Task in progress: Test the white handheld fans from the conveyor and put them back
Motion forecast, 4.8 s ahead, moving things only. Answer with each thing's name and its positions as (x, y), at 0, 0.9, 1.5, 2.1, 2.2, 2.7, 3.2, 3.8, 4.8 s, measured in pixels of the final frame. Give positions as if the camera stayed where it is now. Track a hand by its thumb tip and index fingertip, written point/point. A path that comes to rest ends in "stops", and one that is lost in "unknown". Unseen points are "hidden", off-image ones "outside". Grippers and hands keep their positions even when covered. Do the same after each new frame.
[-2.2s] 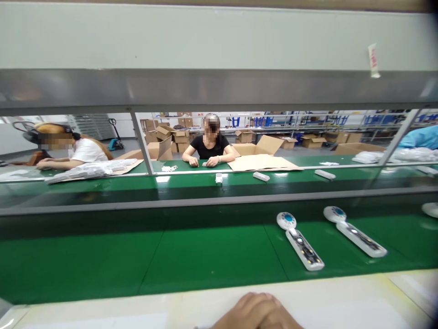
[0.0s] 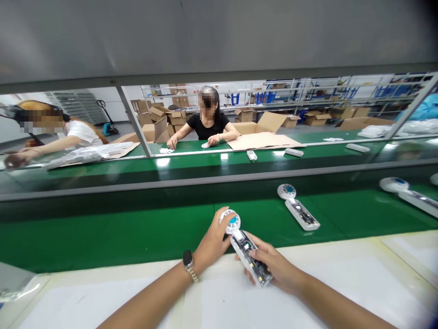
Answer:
white handheld fan with blue center: (245, 248) (247, 248) (249, 248) (265, 226) (266, 218) (258, 211) (151, 224) stops
white handheld fan with blue center: (298, 207) (298, 207) (298, 207) (298, 207) (298, 207) (228, 214) (232, 211) (247, 258) (248, 256)
left hand: (232, 234)/(237, 216) (232, 234)/(237, 216) (232, 234)/(237, 217) (238, 238)/(240, 218) (239, 240)/(243, 223) (235, 236)/(236, 228) (237, 239)/(237, 230) (240, 243)/(244, 225) (237, 238)/(245, 220)
right hand: (248, 249)/(240, 233) (253, 260)/(238, 234) (254, 263)/(240, 233) (263, 237)/(266, 216) (261, 232)/(270, 212) (261, 225)/(276, 208) (266, 231)/(266, 219) (250, 259)/(243, 238) (249, 259)/(242, 238)

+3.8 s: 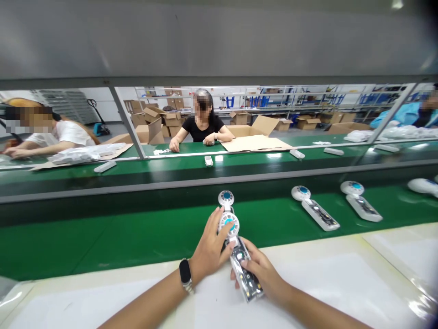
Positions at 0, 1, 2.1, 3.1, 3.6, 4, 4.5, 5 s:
white handheld fan with blue center: (239, 257) (240, 254) (240, 252) (261, 215) (249, 213) (195, 220) stops
white handheld fan with blue center: (315, 208) (315, 208) (315, 208) (315, 208) (226, 217) (248, 223) (243, 267) (245, 264)
left hand: (232, 243)/(236, 225) (229, 238)/(237, 220) (229, 237)/(235, 219) (233, 241)/(234, 227) (232, 241)/(230, 235) (242, 262)/(245, 249) (230, 240)/(233, 222) (230, 239)/(236, 226)
right hand: (241, 257)/(235, 238) (240, 257)/(235, 238) (242, 263)/(232, 239) (260, 224)/(264, 208) (252, 230)/(258, 216) (250, 245)/(247, 226) (240, 271)/(233, 243) (242, 269)/(233, 244)

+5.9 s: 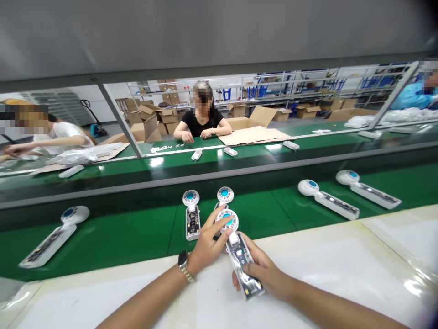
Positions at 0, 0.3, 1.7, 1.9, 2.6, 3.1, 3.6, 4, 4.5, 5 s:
white handheld fan with blue center: (240, 254) (240, 253) (37, 248) stops
white handheld fan with blue center: (221, 205) (221, 205) (176, 219) (166, 223) (193, 250) (197, 251) (196, 251) (197, 254) stops
white handheld fan with blue center: (328, 199) (328, 199) (302, 213) (285, 212) (250, 246) (236, 246) (234, 247) (235, 246) (235, 249) (235, 251)
left hand: (229, 231)/(234, 218) (229, 230)/(233, 217) (180, 226)/(179, 212) (171, 226)/(164, 229) (200, 239)/(198, 229) (208, 252)/(206, 234) (209, 252)/(206, 233) (211, 253)/(207, 236) (210, 261)/(207, 236) (210, 261)/(208, 236)
right hand: (241, 266)/(232, 234) (241, 264)/(235, 233) (265, 202)/(264, 196) (277, 203)/(281, 203) (246, 227)/(241, 220) (241, 241)/(239, 226) (241, 240)/(238, 226) (241, 240)/(240, 225) (243, 251)/(239, 224) (244, 254)/(239, 226)

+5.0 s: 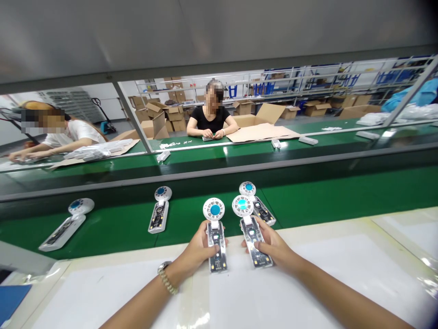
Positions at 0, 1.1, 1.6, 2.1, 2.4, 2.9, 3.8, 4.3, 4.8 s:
white handheld fan with blue center: (216, 235) (195, 245) (169, 207) stops
white handheld fan with blue center: (252, 232) (279, 244) (271, 198) (253, 199) stops
white handheld fan with blue center: (258, 204) (258, 204) (258, 204) (200, 211) (226, 221) (233, 262) stops
left hand: (222, 248)/(219, 226) (194, 211)/(209, 228) (197, 218)/(191, 205) (212, 229)/(209, 226) (230, 257)/(231, 244) (221, 243)/(226, 224) (219, 242)/(226, 226) (219, 243)/(226, 227) (218, 240)/(224, 224)
right hand: (254, 242)/(248, 217) (278, 205)/(254, 218) (272, 199)/(277, 189) (255, 227)/(248, 217) (240, 233)/(234, 219) (233, 268)/(223, 242) (233, 267)/(223, 244) (237, 276)/(224, 245) (237, 277)/(223, 245)

